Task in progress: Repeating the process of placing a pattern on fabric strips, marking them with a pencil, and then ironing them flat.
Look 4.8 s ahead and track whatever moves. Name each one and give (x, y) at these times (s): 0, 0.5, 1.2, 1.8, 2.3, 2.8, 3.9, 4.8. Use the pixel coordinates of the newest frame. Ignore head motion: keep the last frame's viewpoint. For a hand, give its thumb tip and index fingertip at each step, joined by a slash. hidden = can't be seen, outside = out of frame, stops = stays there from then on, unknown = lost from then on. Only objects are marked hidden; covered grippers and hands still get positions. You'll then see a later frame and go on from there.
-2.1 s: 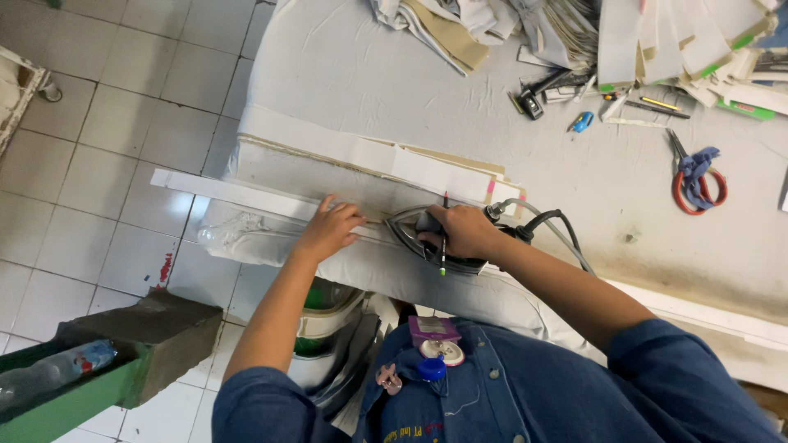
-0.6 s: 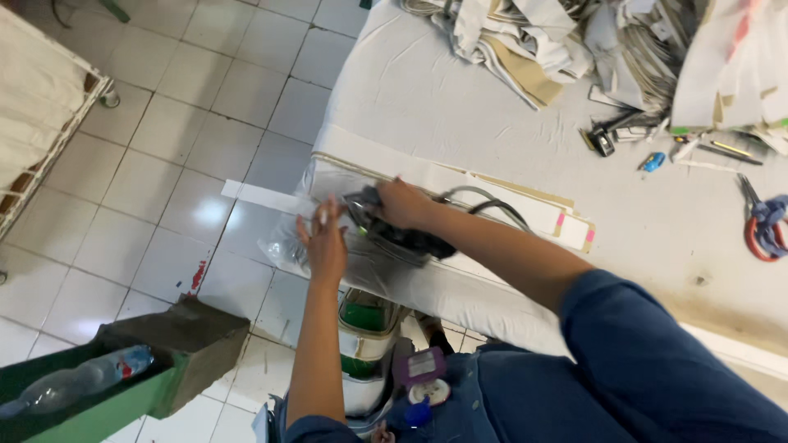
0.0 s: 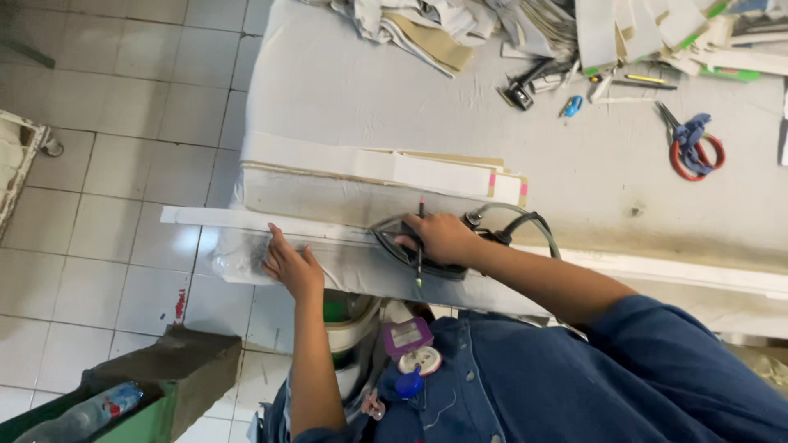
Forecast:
black and steel steam iron: (421, 246) (635, 280) (523, 285) outside outside outside stops
black pencil with green tip: (420, 246) (672, 264) (540, 275) outside outside (540, 254) (596, 263) (330, 251)
left hand: (311, 257)/(273, 235) (438, 264)/(441, 237) (442, 259)/(445, 246) unknown
right hand: (405, 252)/(410, 233) (638, 260)/(640, 247) (522, 275)/(521, 269) outside outside (523, 262)/(523, 253) (580, 269)/(576, 260) (306, 250)/(305, 244)

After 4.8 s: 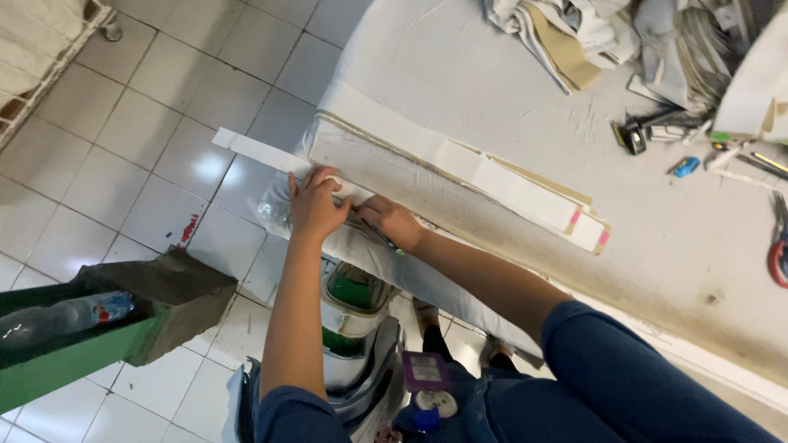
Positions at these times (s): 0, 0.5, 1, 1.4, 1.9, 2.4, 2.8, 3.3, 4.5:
black pencil with green tip: (382, 236) (591, 328) (675, 365) outside outside outside outside outside outside
left hand: (350, 208)/(339, 200) (497, 305)/(525, 280) (528, 315)/(532, 294) (702, 384)/(725, 382) outside outside outside outside outside
right hand: (357, 228)/(358, 221) (560, 322)/(554, 317) (659, 363)/(639, 350) outside outside outside outside outside outside

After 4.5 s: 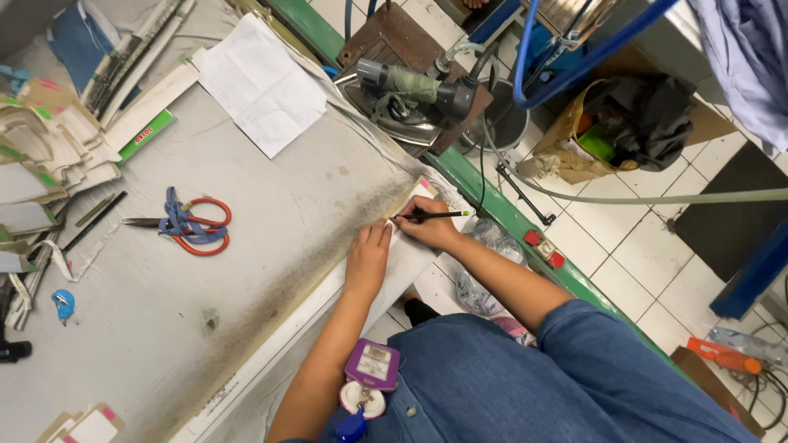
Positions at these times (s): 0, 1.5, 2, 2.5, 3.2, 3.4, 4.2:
black pencil with green tip: (431, 215) outside outside outside outside outside (343, 267)
long white pattern strip with holes: (203, 421) (203, 421) (203, 421) (203, 421) (203, 421) (203, 421) (170, 437)
left hand: (382, 251)/(390, 234) outside outside outside outside outside outside
right hand: (399, 227)/(403, 220) outside outside outside outside outside (332, 278)/(325, 270)

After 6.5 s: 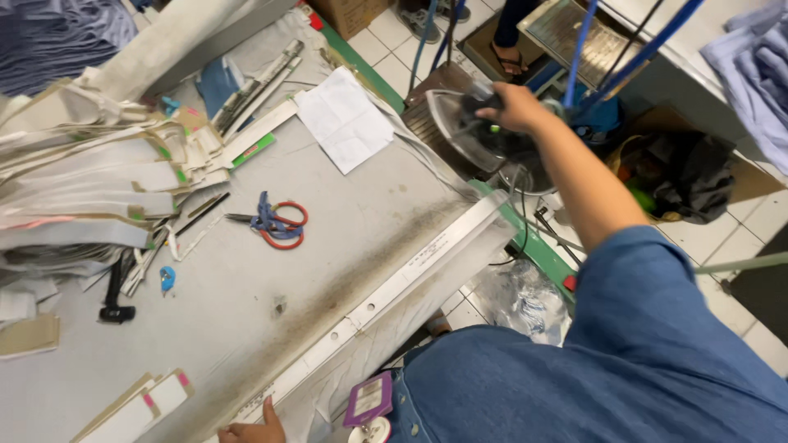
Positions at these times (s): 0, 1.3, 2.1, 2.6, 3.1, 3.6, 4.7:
black and steel steam iron: (483, 130) outside outside outside outside outside outside
black pencil with green tip: (496, 118) (221, 404) outside outside outside outside (224, 383)
right hand: (478, 121)/(490, 105) (212, 432)/(220, 407) outside outside outside outside (214, 419)/(232, 387)

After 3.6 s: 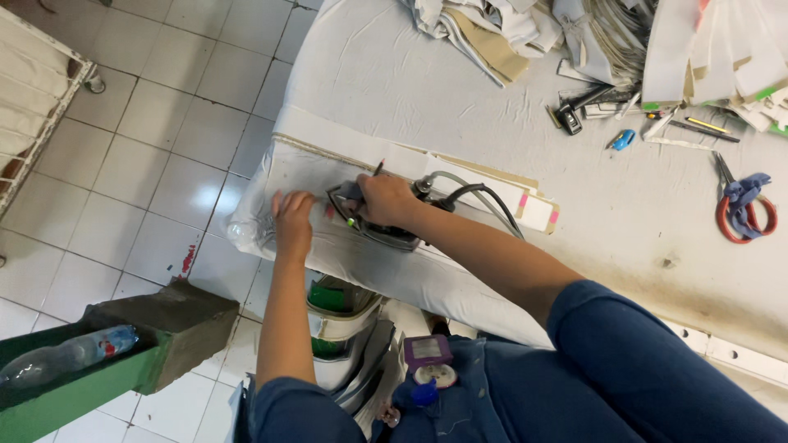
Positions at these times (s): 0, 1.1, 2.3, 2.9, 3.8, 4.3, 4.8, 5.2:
black and steel steam iron: (376, 215) (668, 300) outside outside hidden hidden hidden hidden
black pencil with green tip: (366, 191) (638, 273) outside (579, 292) (569, 292) (560, 284) (384, 247) (381, 243)
long white pattern strip with holes: (709, 345) (709, 345) (709, 345) (729, 343) (717, 350) (714, 343) stops
left hand: (309, 214)/(318, 208) (457, 265)/(468, 241) unknown
right hand: (354, 215)/(367, 199) (608, 286)/(621, 277) outside (562, 302)/(563, 294) (547, 301)/(545, 286) (538, 295)/(536, 280) (367, 246)/(365, 241) (365, 243)/(364, 235)

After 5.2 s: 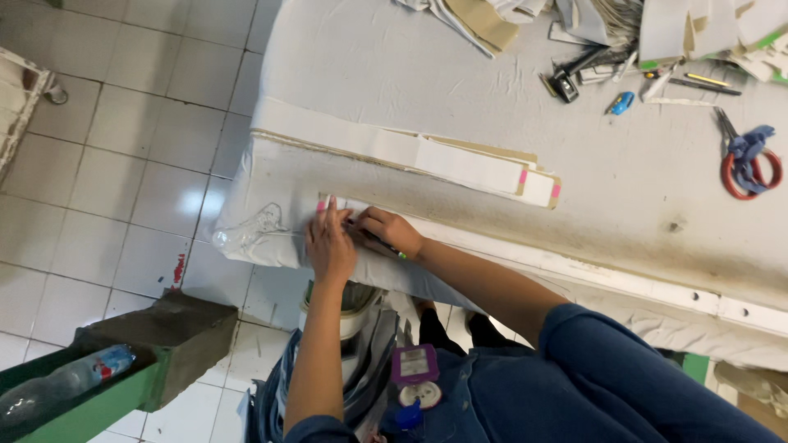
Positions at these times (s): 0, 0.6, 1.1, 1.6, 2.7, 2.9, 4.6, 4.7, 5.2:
black pencil with green tip: (377, 240) (588, 285) (423, 167) (358, 172) (491, 154) (563, 265) outside (732, 279) (618, 312)
long white pattern strip with holes: (719, 305) (719, 305) (719, 305) (719, 305) (719, 305) (715, 298) (521, 183) (515, 177) (515, 168)
white fabric strip with pink tag: (616, 289) (616, 289) (616, 289) (616, 289) (616, 289) (616, 289) (616, 289) (557, 270) (603, 322)
left hand: (339, 238)/(339, 205) (433, 264)/(438, 239) (368, 223)/(352, 204) (353, 222)/(329, 204) (356, 223)/(340, 207) (415, 249)/(420, 235) (415, 189)/(420, 150) (461, 228)/(464, 183) (576, 321)/(557, 303)
right hand: (361, 242)/(358, 234) (555, 284)/(551, 281) (403, 191)/(398, 188) (347, 205)/(346, 193) (476, 189)/(474, 188) (569, 281)/(572, 262) outside (728, 294)/(732, 289) (622, 339)/(616, 313)

